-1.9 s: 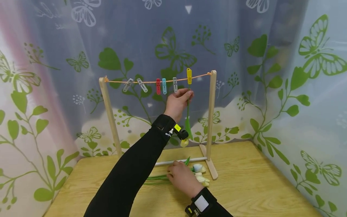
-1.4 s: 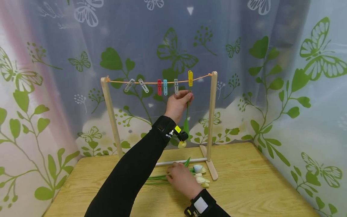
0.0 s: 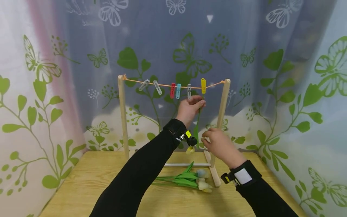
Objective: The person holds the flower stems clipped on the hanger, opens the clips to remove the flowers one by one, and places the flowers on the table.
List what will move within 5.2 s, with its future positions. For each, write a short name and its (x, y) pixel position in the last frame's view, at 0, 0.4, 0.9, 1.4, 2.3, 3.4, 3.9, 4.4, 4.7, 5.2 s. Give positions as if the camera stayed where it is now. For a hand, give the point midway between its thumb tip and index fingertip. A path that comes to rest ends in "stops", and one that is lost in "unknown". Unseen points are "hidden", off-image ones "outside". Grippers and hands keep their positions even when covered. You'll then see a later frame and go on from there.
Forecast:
yellow tulip with green stem: (197, 124) (196, 125) (197, 126) (197, 126) (197, 126) (196, 126) (195, 129) (195, 131) (194, 132) (189, 132)
left hand: (204, 100) (202, 100) (202, 101) (202, 102) (203, 103) (202, 107) (200, 109) (200, 111) (200, 112) (195, 111)
right hand: (201, 138) (206, 105) (199, 86) (197, 89) (199, 91) (199, 90) (199, 91) (199, 90) (198, 91) (198, 104)

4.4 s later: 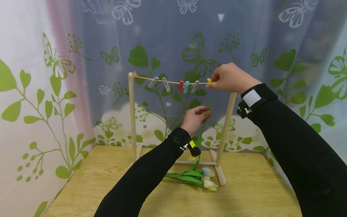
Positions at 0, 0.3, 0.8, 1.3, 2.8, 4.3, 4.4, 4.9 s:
yellow tulip with green stem: (202, 130) (201, 131) (197, 131) (196, 132) (190, 129) (191, 121) stops
left hand: (208, 110) (208, 111) (203, 110) (200, 110) (190, 110) (167, 115) (167, 116) (164, 121)
right hand: (208, 89) (207, 90) (206, 102) (202, 119) (187, 143) (202, 126) (202, 125) (199, 124)

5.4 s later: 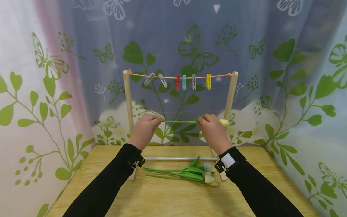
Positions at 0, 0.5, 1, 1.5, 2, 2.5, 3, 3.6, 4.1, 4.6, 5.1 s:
yellow tulip with green stem: (188, 122) (186, 126) (185, 128) (185, 130) (186, 132) (187, 136) (187, 138) (186, 142) (184, 144) (185, 146) (183, 148)
left hand: (162, 122) (162, 126) (161, 129) (159, 131) (160, 134) (160, 137) (161, 140) (160, 143) (160, 145) (160, 147) (159, 149)
right hand: (196, 123) (196, 127) (195, 128) (193, 130) (194, 132) (195, 135) (196, 137) (194, 140) (193, 144) (193, 145) (191, 147)

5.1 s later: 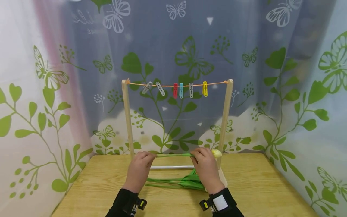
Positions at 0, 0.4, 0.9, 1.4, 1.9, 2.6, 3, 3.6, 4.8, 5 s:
yellow tulip with green stem: (182, 155) (182, 156) (182, 158) (182, 159) (182, 163) (182, 167) (181, 168) (182, 171) (181, 174) (181, 175)
left hand: (157, 156) (158, 157) (158, 159) (158, 160) (158, 163) (159, 167) (160, 168) (160, 170) (160, 174) (160, 174)
right hand: (190, 154) (189, 155) (189, 156) (188, 158) (188, 161) (188, 165) (188, 166) (188, 168) stops

